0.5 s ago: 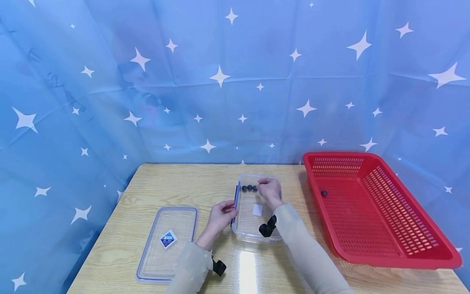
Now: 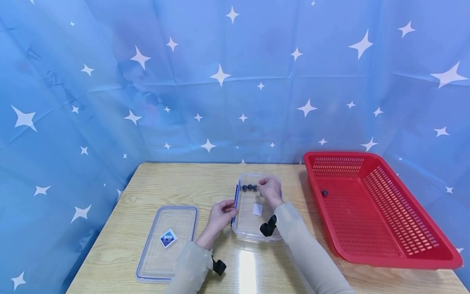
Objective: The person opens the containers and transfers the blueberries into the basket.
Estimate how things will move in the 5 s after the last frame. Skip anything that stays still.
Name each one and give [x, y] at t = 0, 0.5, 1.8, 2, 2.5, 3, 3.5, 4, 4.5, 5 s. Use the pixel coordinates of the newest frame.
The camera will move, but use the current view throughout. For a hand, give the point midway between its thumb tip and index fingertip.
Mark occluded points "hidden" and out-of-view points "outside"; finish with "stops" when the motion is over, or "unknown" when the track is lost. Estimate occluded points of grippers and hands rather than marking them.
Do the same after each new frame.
pale blueberry: hidden hidden [271, 171] [283, 166] [314, 163] [336, 171] [324, 198] hidden hidden hidden
right hand: [265, 186] [266, 191] [278, 168] [289, 163] [321, 158] [342, 169] [346, 173] [323, 163] [295, 162] [273, 172]

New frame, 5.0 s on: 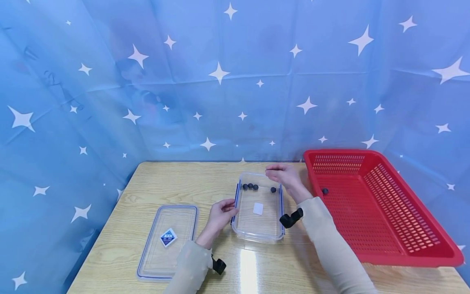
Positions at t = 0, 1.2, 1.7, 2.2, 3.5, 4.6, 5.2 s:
dark blueberry: [256, 187] [255, 187] [255, 188] [254, 188] [287, 162] [348, 169] hidden
right hand: [273, 170] [262, 187] [261, 190] [261, 192] [296, 162] [357, 169] [360, 173]

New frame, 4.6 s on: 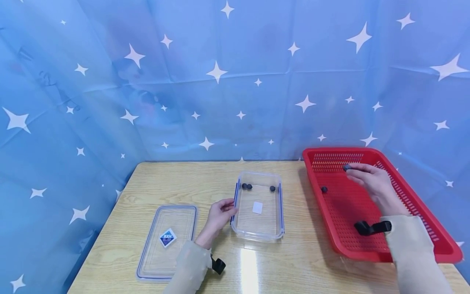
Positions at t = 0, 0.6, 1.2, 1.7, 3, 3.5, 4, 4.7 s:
dark blueberry: [249, 186] [249, 186] [249, 186] [249, 186] [249, 186] [249, 186] [248, 187] [253, 174]
right hand: [355, 167] [359, 171] [327, 158] [293, 159] [258, 183] [255, 186] [253, 188] [260, 173]

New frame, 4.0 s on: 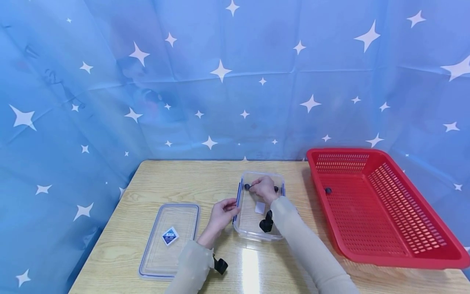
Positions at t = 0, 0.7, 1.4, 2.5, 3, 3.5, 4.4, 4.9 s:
dark blueberry: [251, 187] [257, 174] [291, 162] [355, 175] [337, 201] stops
right hand: [256, 188] [263, 173] [299, 159] [363, 175] [363, 177] [333, 163] [284, 165] [265, 173]

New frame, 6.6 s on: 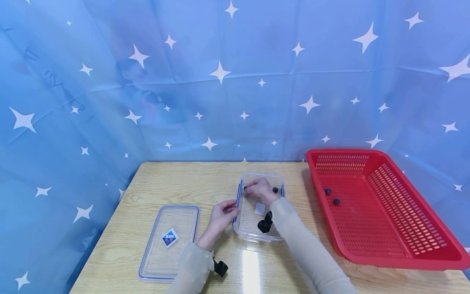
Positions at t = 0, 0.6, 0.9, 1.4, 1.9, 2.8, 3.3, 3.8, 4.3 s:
dark blueberry: [246, 189] [255, 175] [273, 169] [316, 166] [354, 175] hidden hidden hidden hidden
right hand: [251, 190] [262, 174] [280, 167] [321, 165] [361, 175] [363, 174] [329, 162] [296, 167] [278, 176]

